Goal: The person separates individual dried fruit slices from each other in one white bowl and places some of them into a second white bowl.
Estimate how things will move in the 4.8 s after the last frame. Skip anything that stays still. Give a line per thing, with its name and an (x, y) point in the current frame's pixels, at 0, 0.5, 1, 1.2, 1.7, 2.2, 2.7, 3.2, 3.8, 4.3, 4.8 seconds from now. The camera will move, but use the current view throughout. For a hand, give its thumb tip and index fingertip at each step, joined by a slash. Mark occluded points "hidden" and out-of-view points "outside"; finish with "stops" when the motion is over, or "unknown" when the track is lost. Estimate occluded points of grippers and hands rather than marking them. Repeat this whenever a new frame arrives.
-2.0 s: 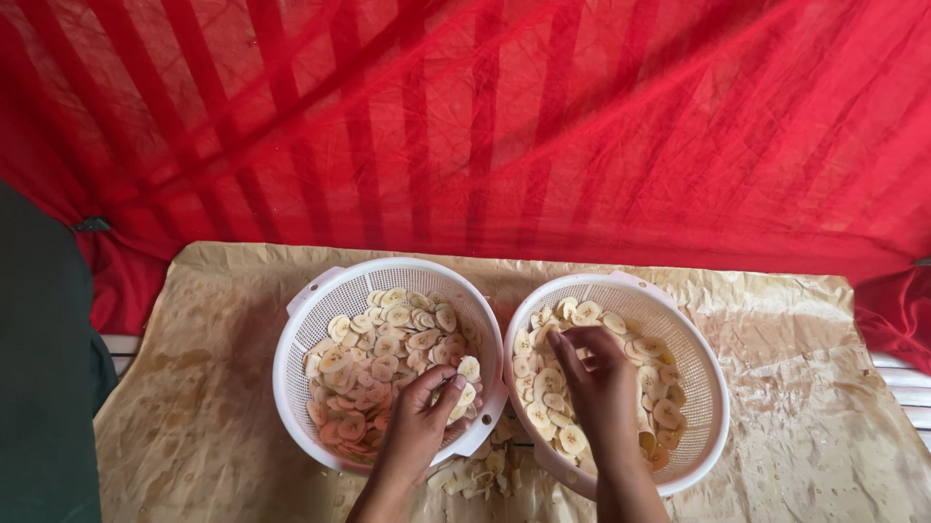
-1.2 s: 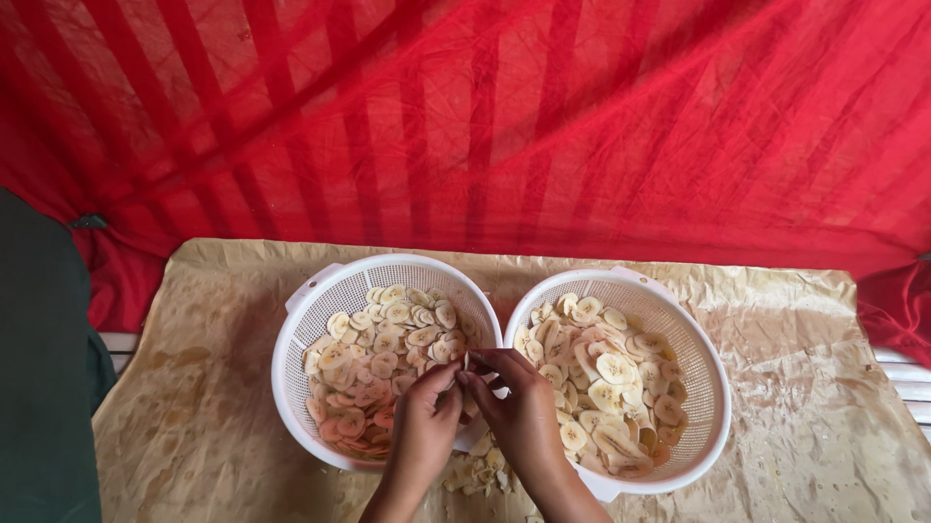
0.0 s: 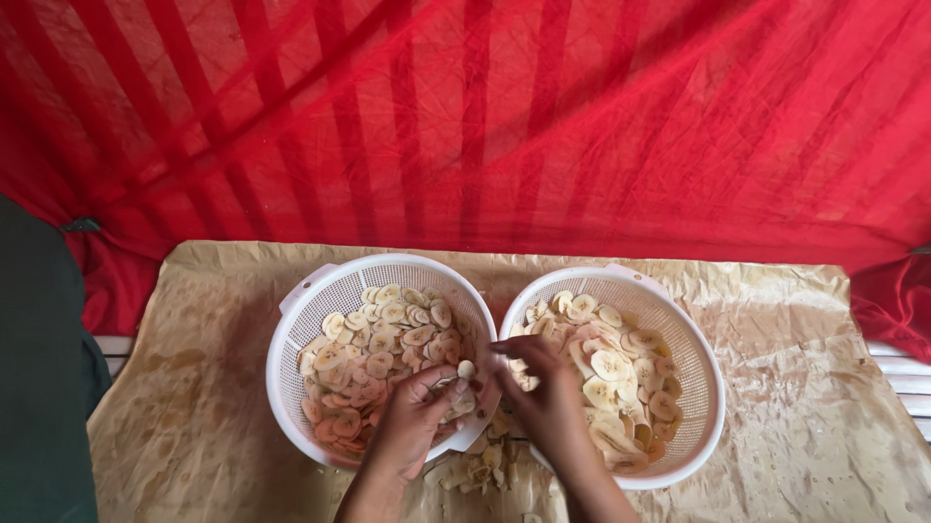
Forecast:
bunch of banana slices: (461, 389) (454, 389) (447, 386) (449, 380) (454, 389) (448, 378) (440, 374) (444, 384) (439, 388) (448, 389) (450, 397)
left hand: (460, 385)/(467, 377) (449, 374)/(450, 382) (414, 355)/(454, 359) (420, 360)/(449, 345) (449, 398)/(463, 361) (442, 396)/(455, 344) (420, 368)/(444, 345) (427, 385)/(444, 351) (430, 376)/(452, 354) (437, 399)/(458, 354) (444, 413)/(460, 350)
right hand: (504, 363)/(500, 346) (551, 353)/(558, 355) (551, 349)/(543, 345) (509, 375)/(510, 354) (485, 373)/(482, 363) (460, 403)/(468, 386) (498, 376)/(498, 366) (467, 377)/(468, 357) (460, 392)/(463, 375) (559, 341)/(557, 342) (482, 389)/(477, 376)

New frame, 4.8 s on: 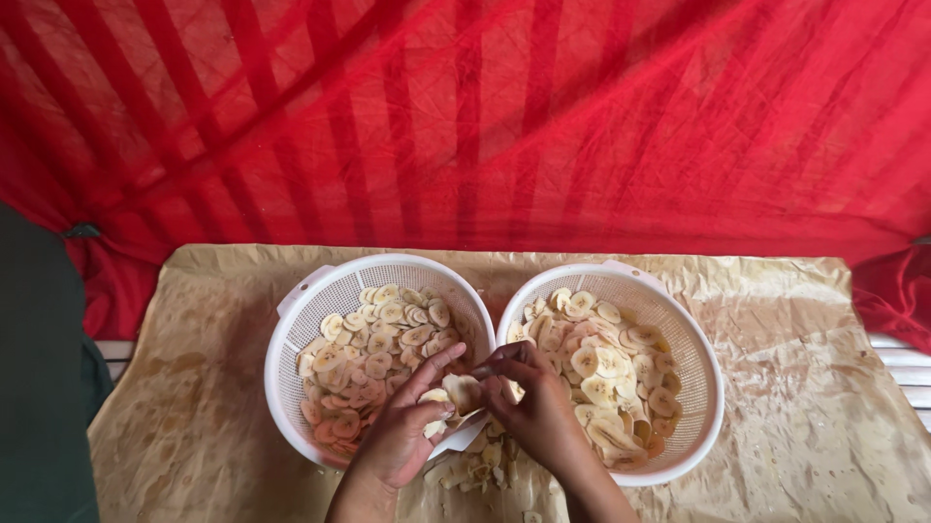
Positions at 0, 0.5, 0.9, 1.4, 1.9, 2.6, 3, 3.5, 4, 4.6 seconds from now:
bunch of banana slices: (452, 398) (450, 389) (448, 401) (457, 385) (459, 387) (456, 391) (456, 403) (430, 401) (413, 391) (424, 392)
left hand: (447, 414)/(462, 350) (434, 370)/(456, 348) (453, 382)/(465, 352) (445, 375)/(454, 350) (446, 380)/(454, 352) (445, 383)/(457, 353) (450, 386)/(461, 371) (412, 358)/(442, 349) (380, 356)/(414, 331) (384, 374)/(424, 332)
right hand: (485, 390)/(480, 377) (480, 392)/(475, 377) (476, 389)/(471, 367) (514, 375)/(509, 353) (548, 351)/(549, 344) (487, 389)/(483, 371) (527, 358)/(530, 340) (565, 342)/(570, 334) (443, 411)/(453, 379) (540, 351)/(544, 335)

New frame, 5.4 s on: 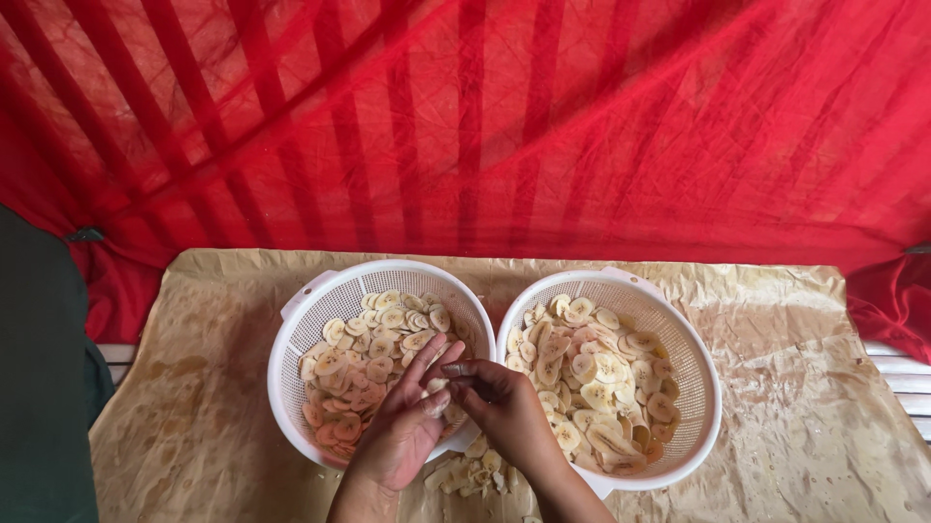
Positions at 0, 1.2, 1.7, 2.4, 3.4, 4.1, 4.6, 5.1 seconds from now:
bunch of banana slices: (436, 389) (441, 362) (432, 386) (452, 393) hidden hidden hidden hidden
bunch of banana slices: hidden hidden hidden hidden hidden hidden (435, 333) (454, 366)
left hand: (441, 396)/(442, 338) (432, 370)/(442, 376) (420, 369)/(431, 362) (430, 375)/(453, 362) (422, 373)/(434, 353) (445, 358)/(426, 313) (437, 342)/(432, 313) (457, 371)/(458, 343)
right hand: (459, 390)/(449, 368) (494, 363)/(491, 351) (558, 353)/(554, 345) (487, 414)/(478, 402) (590, 391)/(606, 380) (580, 385)/(585, 363) (515, 391)/(507, 373) (479, 353)/(480, 344)

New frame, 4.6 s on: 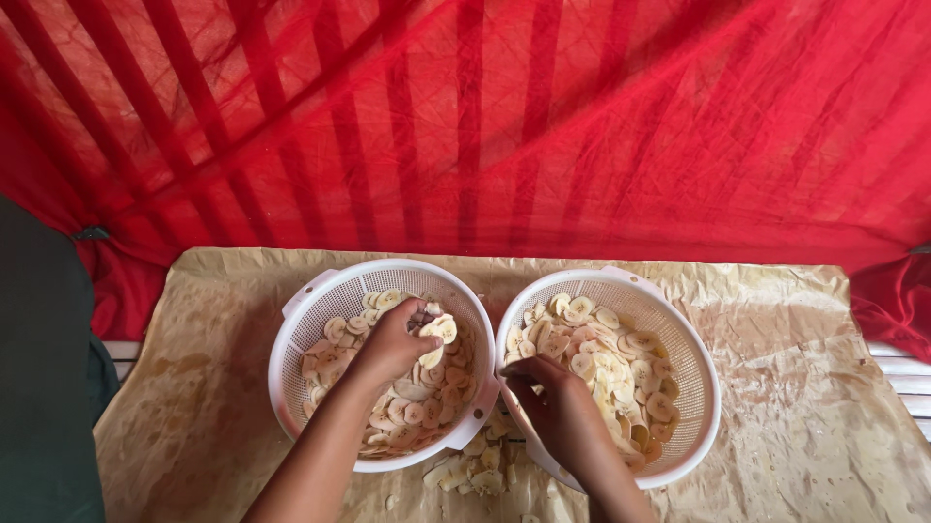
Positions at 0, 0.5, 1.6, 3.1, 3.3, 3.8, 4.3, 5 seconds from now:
bunch of banana slices: (436, 336) (455, 367) (459, 371) (467, 371) (463, 355) (457, 364) (462, 360) (546, 352)
left hand: (439, 344)/(434, 315) (458, 373)/(459, 345) (448, 373)/(453, 347) (457, 381)/(463, 353) (449, 364)/(452, 355) (453, 369)/(458, 355) (453, 368)/(457, 358) (550, 385)/(535, 345)
right hand: (514, 392)/(506, 374) (479, 354)/(480, 345) (477, 393)/(460, 372) (492, 342)/(489, 333) (486, 346)/(483, 335) (490, 352)/(489, 344) (550, 333)/(551, 328) (572, 343)/(567, 338)

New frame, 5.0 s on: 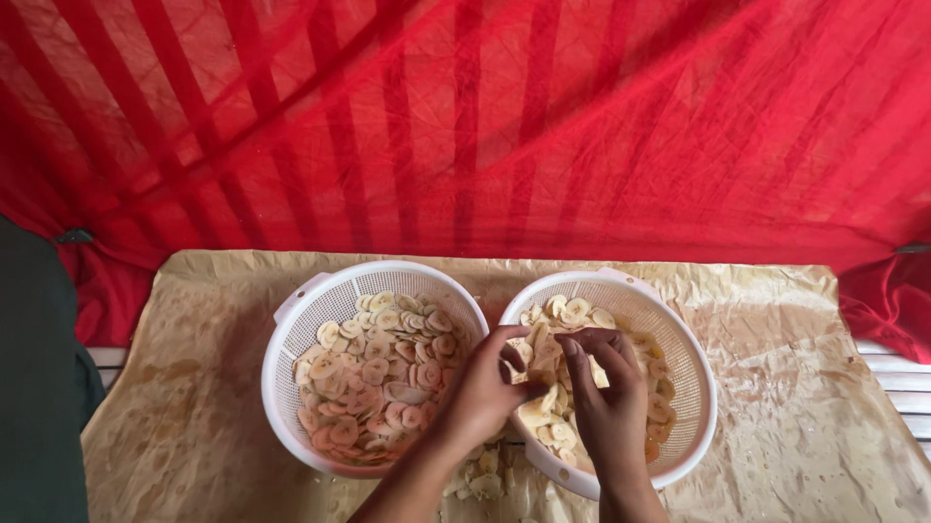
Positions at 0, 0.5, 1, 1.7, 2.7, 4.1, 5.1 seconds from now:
bunch of banana slices: hidden hidden hidden (444, 301) (480, 340) (490, 353) (489, 355)
left hand: (545, 389)/(529, 348) (548, 339)/(555, 332) (469, 337)/(490, 324) (437, 309)/(440, 301) (479, 356)/(485, 341) (489, 365)/(494, 355) (488, 364)/(489, 357)
right hand: (569, 347)/(562, 341) (557, 375)/(558, 349) (608, 351)/(601, 342) (543, 370)/(537, 357) (544, 343)/(532, 325) (502, 362)/(509, 353) (514, 377)/(511, 366)

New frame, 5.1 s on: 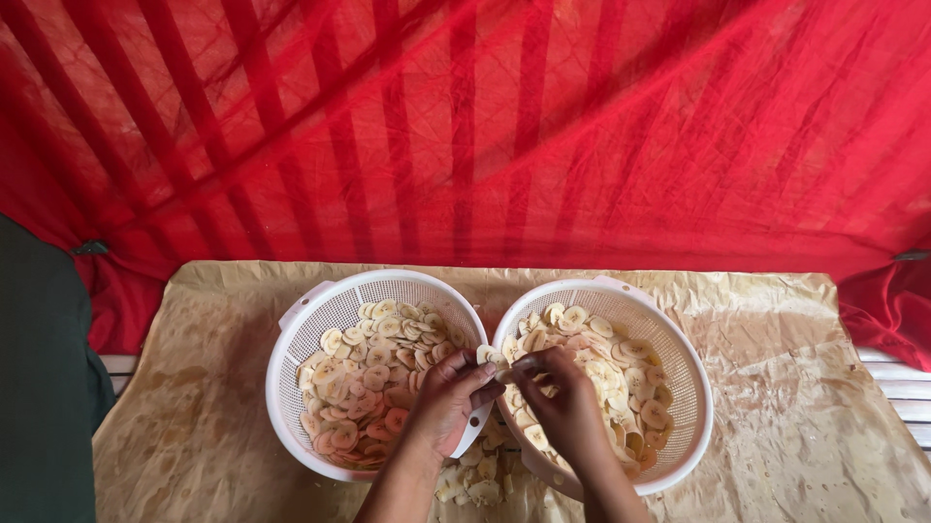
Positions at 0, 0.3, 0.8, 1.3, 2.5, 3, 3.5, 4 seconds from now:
bunch of banana slices: hidden hidden hidden hidden hidden (420, 321) (458, 340) (458, 347)
left hand: (490, 368)/(492, 361) (498, 372)/(503, 367) (493, 366)/(502, 364) (505, 379)/(509, 378) (396, 340)/(422, 327) (414, 322)/(417, 315) (454, 354)/(458, 338) (453, 360)/(455, 343)
right hand: (516, 381)/(513, 370) (522, 374)/(524, 352) (510, 385)/(502, 363) (552, 356)/(542, 355) (549, 362)/(546, 356) (536, 362)/(533, 353) (485, 355)/(479, 337) (482, 372)/(481, 356)

